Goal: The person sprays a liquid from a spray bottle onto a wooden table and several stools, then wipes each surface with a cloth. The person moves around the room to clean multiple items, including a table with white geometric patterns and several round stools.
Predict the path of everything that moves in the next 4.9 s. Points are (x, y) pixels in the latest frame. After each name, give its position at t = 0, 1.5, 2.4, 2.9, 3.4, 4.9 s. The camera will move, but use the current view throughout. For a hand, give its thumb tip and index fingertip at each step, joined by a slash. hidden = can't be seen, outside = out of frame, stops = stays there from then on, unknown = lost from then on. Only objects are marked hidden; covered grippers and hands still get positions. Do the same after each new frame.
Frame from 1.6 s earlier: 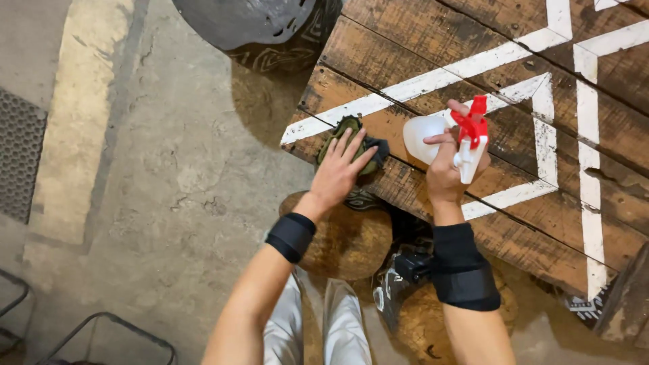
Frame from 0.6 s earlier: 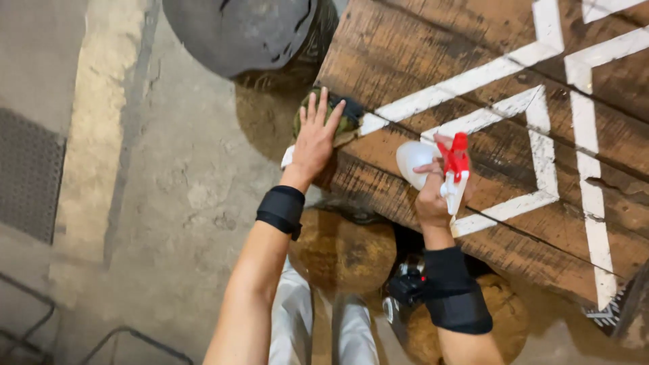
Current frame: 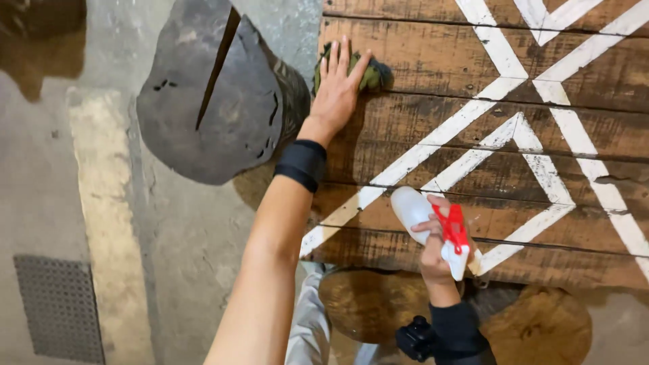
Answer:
green and dark cloth: (357, 73) outside outside outside outside outside
white spray bottle with red nozzle: (431, 223) outside outside outside hidden hidden
left hand: (347, 83)/(367, 50) outside outside outside outside outside
right hand: (436, 224)/(436, 205) outside outside outside unknown

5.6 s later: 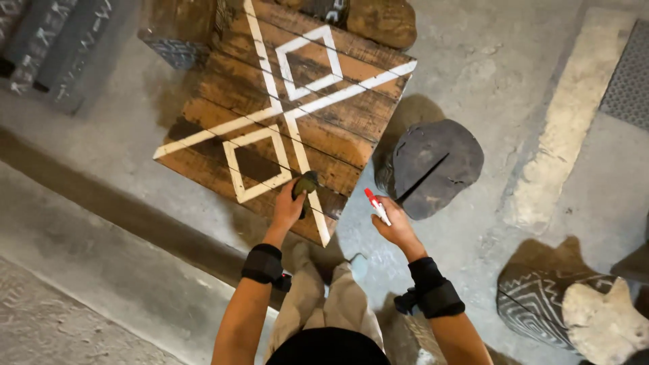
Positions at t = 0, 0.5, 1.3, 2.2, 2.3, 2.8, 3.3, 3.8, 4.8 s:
green and dark cloth: (305, 187) (253, 166) (187, 126) (192, 134) (194, 135) (175, 147) (181, 148) (212, 168) (194, 162)
white spray bottle with red nozzle: (379, 210) (303, 200) (221, 181) (221, 158) (226, 162) (192, 162) (210, 196) (215, 193) (211, 204)
left hand: (304, 191)/(297, 179) (249, 168)/(245, 157) (184, 130)/(185, 118) (190, 144)/(189, 130) (195, 148)/(194, 133) (170, 160)/(178, 147) (183, 162)/(186, 147) (204, 175)/(214, 171) (193, 173)/(198, 161)
right hand: (374, 216)/(375, 199) (298, 199)/(302, 193) (215, 174)/(221, 170) (220, 158)/(227, 147) (226, 161)/(233, 153) (190, 162)/(190, 152) (206, 193)/(209, 183) (213, 192)/(216, 181) (207, 201)/(208, 193)

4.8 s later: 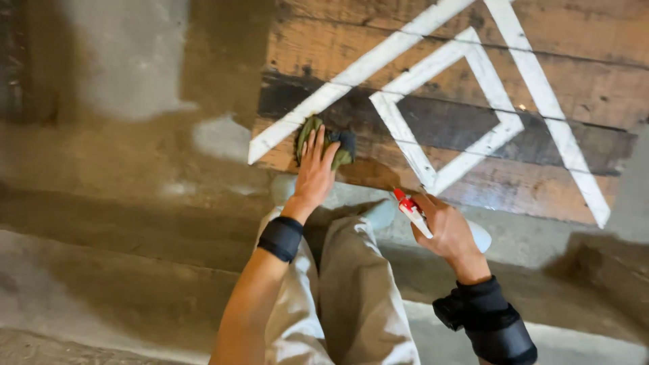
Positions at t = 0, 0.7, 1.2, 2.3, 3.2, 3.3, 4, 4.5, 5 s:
green and dark cloth: (327, 144) (370, 135) (401, 139) (466, 102) (406, 40) (353, 30) outside outside outside
white spray bottle with red nozzle: (431, 221) (459, 206) (527, 220) outside (558, 133) (513, 115) (451, 4) outside outside
left hand: (330, 165)/(335, 141) (375, 166)/(384, 138) (413, 162)/(418, 135) (453, 126)/(476, 101) (395, 55)/(408, 32) (343, 50)/(353, 25) (320, 14)/outside (286, 9)/outside outside
right hand: (415, 217)/(411, 202) (456, 208)/(457, 185) (517, 215)/(513, 198) outside (550, 136)/(552, 113) (502, 120)/(498, 95) (454, 2)/outside outside outside

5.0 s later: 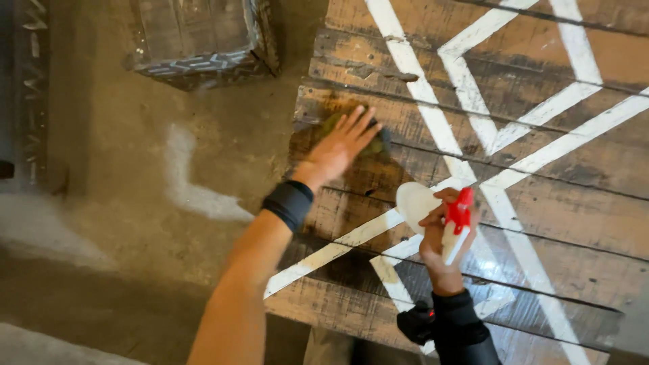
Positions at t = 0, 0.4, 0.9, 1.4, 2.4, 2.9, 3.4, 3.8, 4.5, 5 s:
green and dark cloth: (357, 134) (334, 76) (334, 82) (382, 71) (363, 32) (465, 3) (431, 9) (473, 43) (476, 65) (389, 133)
white spray bottle with red nozzle: (436, 213) (429, 209) (451, 146) (488, 146) (486, 145) (491, 142) (494, 115) (496, 113) (499, 108) (524, 172)
left hand: (342, 141)/(373, 119) (329, 98)/(334, 59) (335, 99)/(333, 59) (378, 82)/(408, 60) (344, 43)/(391, 24) (458, 20)/(492, 6) (419, 27)/(455, 9) (454, 58)/(495, 47) (467, 100)/(491, 75) (381, 151)/(407, 129)
right hand: (448, 208)/(448, 196) (423, 216)/(427, 193) (447, 150)/(453, 134) (489, 141)/(503, 127) (483, 147)/(503, 127) (485, 149)/(504, 123) (496, 114)/(503, 86) (495, 122)/(506, 90) (493, 115)/(508, 85) (522, 181)/(523, 151)

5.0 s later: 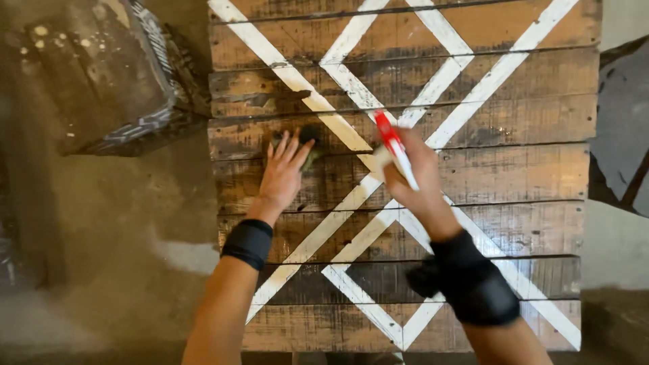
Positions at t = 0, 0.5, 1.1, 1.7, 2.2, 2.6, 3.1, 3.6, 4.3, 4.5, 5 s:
green and dark cloth: (296, 148) (395, 144) (469, 146) (558, 153) (555, 211) (364, 175) (356, 144) (453, 87) (576, 45) outside outside
white spray bottle with red nozzle: (393, 154) (543, 244) (597, 251) outside outside (594, 283) (544, 206) (645, 98) (638, 99) (647, 97) (608, 47)
left hand: (295, 166)/(310, 140) (397, 165)/(411, 139) (453, 163)/(488, 141) (540, 136)/(578, 154) (541, 217)/(577, 215) (352, 189)/(374, 168) (351, 161)/(367, 132) (445, 106)/(468, 84) (550, 45)/(597, 38) (500, 1)/outside outside
right hand: (396, 163)/(385, 136) (538, 252)/(539, 224) (595, 261)/(595, 237) outside outside (596, 285)/(598, 254) (547, 210)/(547, 180) outside (629, 106)/outside (636, 104)/outside (602, 58)/(627, 23)

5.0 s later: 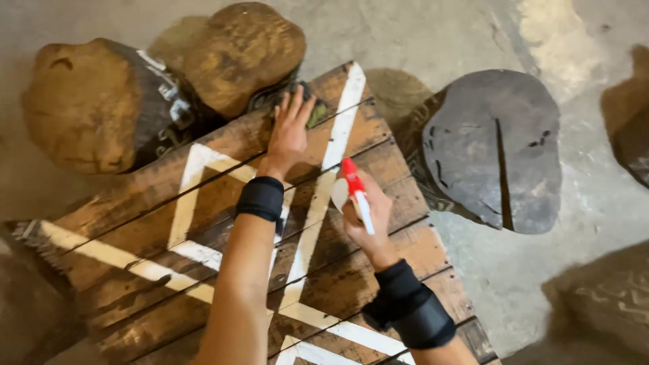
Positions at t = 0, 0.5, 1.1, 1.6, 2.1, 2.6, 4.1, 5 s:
green and dark cloth: (300, 105) (202, 134) (212, 132) (72, 214) (132, 268) (107, 318) outside outside
white spray bottle with red nozzle: (351, 194) (294, 171) (250, 172) (218, 195) (166, 229) outside outside outside
left hand: (297, 125)/(314, 97) (212, 155)/(200, 123) (218, 149)/(216, 121) (86, 237)/(72, 209) (139, 287)/(136, 262) (110, 333)/(105, 304) outside outside
right hand: (355, 200)/(352, 174) (298, 175)/(290, 148) (252, 171)/(241, 150) (219, 192)/(209, 175) (162, 236)/(147, 209) outside/(121, 355) outside outside

